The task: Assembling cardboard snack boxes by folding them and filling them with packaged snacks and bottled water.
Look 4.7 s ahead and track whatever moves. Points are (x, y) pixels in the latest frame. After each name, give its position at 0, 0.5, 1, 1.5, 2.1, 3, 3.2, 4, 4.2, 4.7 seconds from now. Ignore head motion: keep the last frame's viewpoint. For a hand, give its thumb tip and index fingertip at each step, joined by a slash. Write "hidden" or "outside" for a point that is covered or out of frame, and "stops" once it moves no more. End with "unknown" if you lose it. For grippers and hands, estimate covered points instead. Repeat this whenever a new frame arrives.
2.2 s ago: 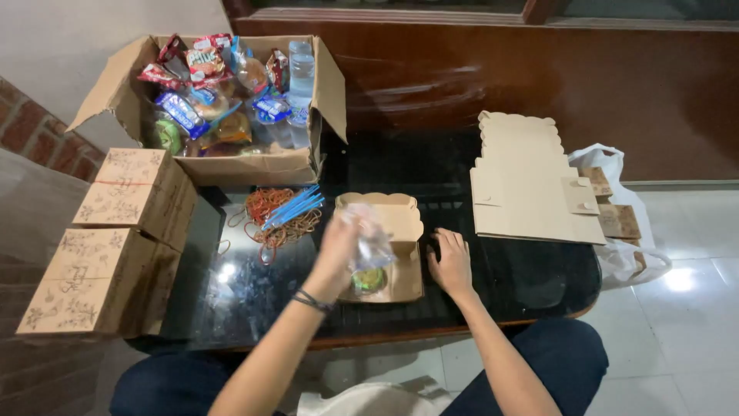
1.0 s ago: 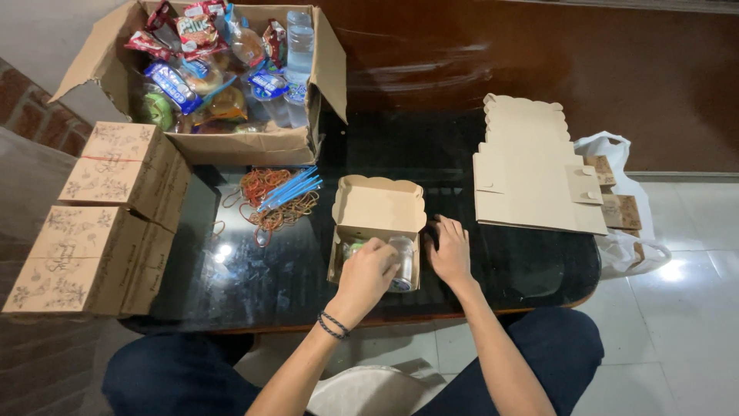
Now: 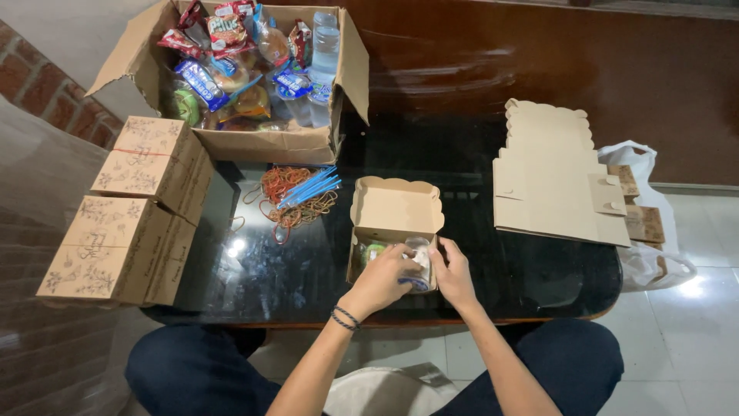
blue snack packet: (291, 83) (291, 83) (291, 83) (292, 80) (339, 147) (365, 254) (364, 253) (364, 263) stops
left hand: (409, 287)/(417, 273) (367, 234)/(367, 220) (309, 128)/(302, 121) (308, 126)/(302, 98) (332, 184)/(322, 161) (379, 277)/(379, 267) (382, 278)/(376, 272) (332, 232)/(331, 219) (291, 234)/(288, 216) (292, 228)/(284, 214)
right hand: (430, 249)/(429, 241) (440, 235)/(440, 234) (440, 242)/(439, 239) (440, 241)/(438, 240) (442, 241)/(439, 239) (451, 248)/(442, 241) stops

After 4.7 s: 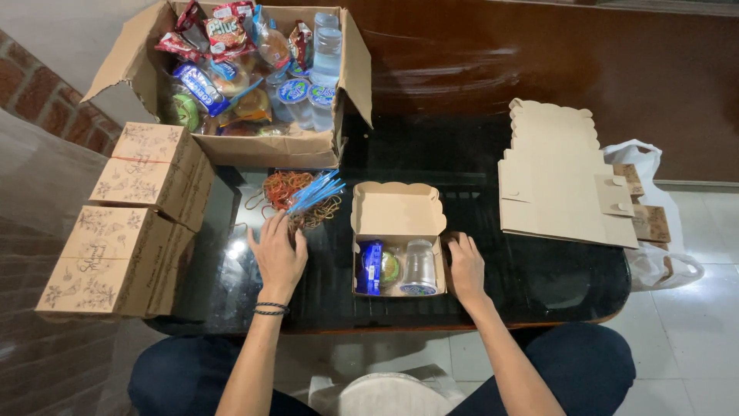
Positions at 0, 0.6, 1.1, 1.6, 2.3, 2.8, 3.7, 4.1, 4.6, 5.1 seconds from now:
printed cardboard snack box: (400, 245) (400, 245) (400, 245) (400, 245) (400, 245) (400, 245) (401, 243) (402, 255) (401, 254) (401, 266)
blue wrapped straw: hidden hidden (311, 193) (313, 179) (397, 257) (392, 244) (392, 244) (392, 244) (392, 244) hidden
left hand: (297, 232)/(289, 218) (283, 230)/(283, 221) (304, 210)/(301, 208) (293, 196)/(294, 200) (362, 268)/(365, 265) (375, 255)/(373, 234) (370, 239)/(361, 213) (352, 247)/(362, 230) (345, 237)/(360, 223) (343, 254)/(359, 230)
right hand: (454, 246)/(446, 245) (455, 245)/(446, 244) (453, 244)/(446, 243) (454, 245)/(445, 242) (453, 246)/(447, 242) (451, 248)/(447, 242) (436, 233)/(436, 213) (446, 243)/(440, 235) (447, 234)/(444, 235) (442, 249)/(436, 239)

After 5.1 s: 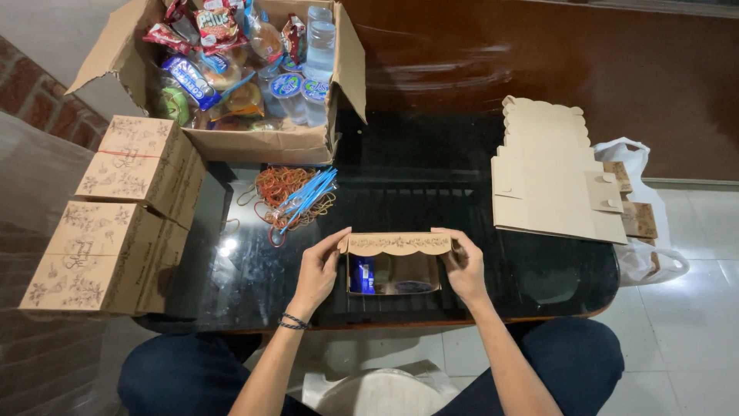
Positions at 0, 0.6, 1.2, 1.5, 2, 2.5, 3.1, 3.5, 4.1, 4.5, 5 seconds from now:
printed cardboard snack box: (394, 261) (394, 262) (391, 263) (389, 245) stops
left hand: (336, 249)/(352, 226) (343, 278)/(361, 243) (338, 286)/(357, 239) (338, 266)/(326, 227) (357, 272)/(358, 236) (351, 268)/(355, 243) (356, 277)/(355, 252) (366, 270)/(356, 250) (374, 274)/(359, 247) (368, 271)/(368, 241) (376, 270)/(367, 244)
right hand: (435, 244)/(429, 234) (423, 283)/(416, 245) (424, 293)/(411, 242) (422, 274)/(425, 227) (416, 272)/(420, 232) (418, 272)/(422, 235) (408, 281)/(420, 241) (417, 268)/(434, 230) (415, 277)/(432, 229) (415, 270)/(419, 239) (415, 260)/(419, 246)

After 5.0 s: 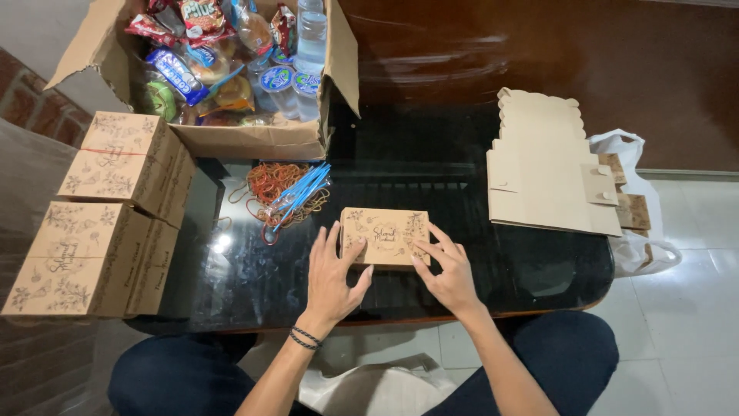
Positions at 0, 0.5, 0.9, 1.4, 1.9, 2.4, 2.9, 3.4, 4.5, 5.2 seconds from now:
green rubber band: hidden hidden hidden hidden hidden hidden hidden hidden (235, 182) (248, 174)
left hand: (372, 269)/(363, 243) (359, 258)/(350, 225) (379, 255)/(375, 221) (382, 245)/(356, 216) (312, 203)/(297, 187) (298, 203)/(292, 202) (317, 201)/(311, 204) (310, 190)/(305, 188) (233, 179)/(231, 173) (250, 173)/(246, 153)
right hand: (411, 258)/(415, 244) (411, 251)/(412, 223) (396, 251)/(399, 224) (402, 247)/(407, 215) (423, 241)/(440, 211) (426, 239)/(435, 214) (421, 243)/(428, 220) (420, 243)/(426, 222) (411, 246)/(417, 225) (417, 245)/(429, 220)

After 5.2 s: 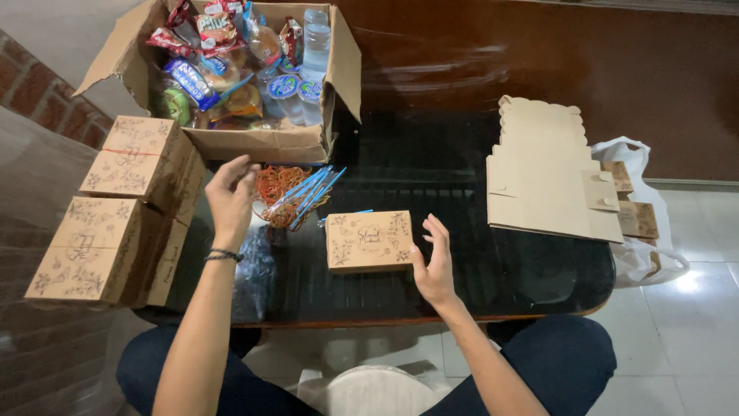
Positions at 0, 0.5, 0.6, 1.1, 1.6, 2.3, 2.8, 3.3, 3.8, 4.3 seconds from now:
green rubber band: (253, 176) (267, 171) (268, 171) (378, 225) (430, 234) (426, 223) (416, 233) (409, 236) (408, 231) (407, 238)
left hand: (255, 175)/(251, 156) (270, 170)/(271, 149) (269, 170)/(271, 148) (374, 226)/(383, 209) (413, 230)/(420, 236) (400, 216)/(398, 215) (398, 216)/(397, 217) (390, 225)/(390, 224) (386, 234)/(405, 211) (384, 234)/(403, 208)
right hand: (412, 246)/(424, 222) (415, 243)/(423, 223) (415, 243)/(423, 224) (414, 247)/(422, 243) (436, 240)/(426, 235) (408, 290)/(439, 232) (382, 299)/(421, 241) (376, 272)/(417, 235) (390, 281)/(422, 229) (380, 291)/(421, 242)

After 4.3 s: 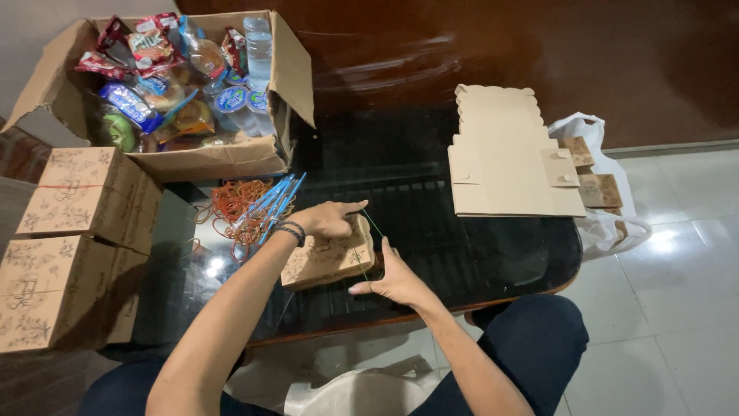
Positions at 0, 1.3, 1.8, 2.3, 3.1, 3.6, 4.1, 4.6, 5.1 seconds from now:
green rubber band: (371, 239) hidden (384, 274) (381, 276) (383, 279) (378, 285) (380, 277) (380, 276) (368, 284)
left hand: (345, 238)/(364, 209) (375, 277)/(386, 259) (348, 275)/(361, 251) (353, 274)/(360, 249) (351, 272)/(363, 249) (352, 277)/(364, 249) (322, 280)/(342, 253) (331, 282)/(345, 256) (334, 287)/(346, 260)
right hand: (348, 297)/(388, 241) (348, 291)/(367, 268) (352, 282)/(364, 260) (352, 283)/(361, 268) (361, 274)/(361, 262) (361, 287)/(363, 263) (362, 273)/(362, 258) (362, 272)/(362, 256) (341, 292)/(345, 258)

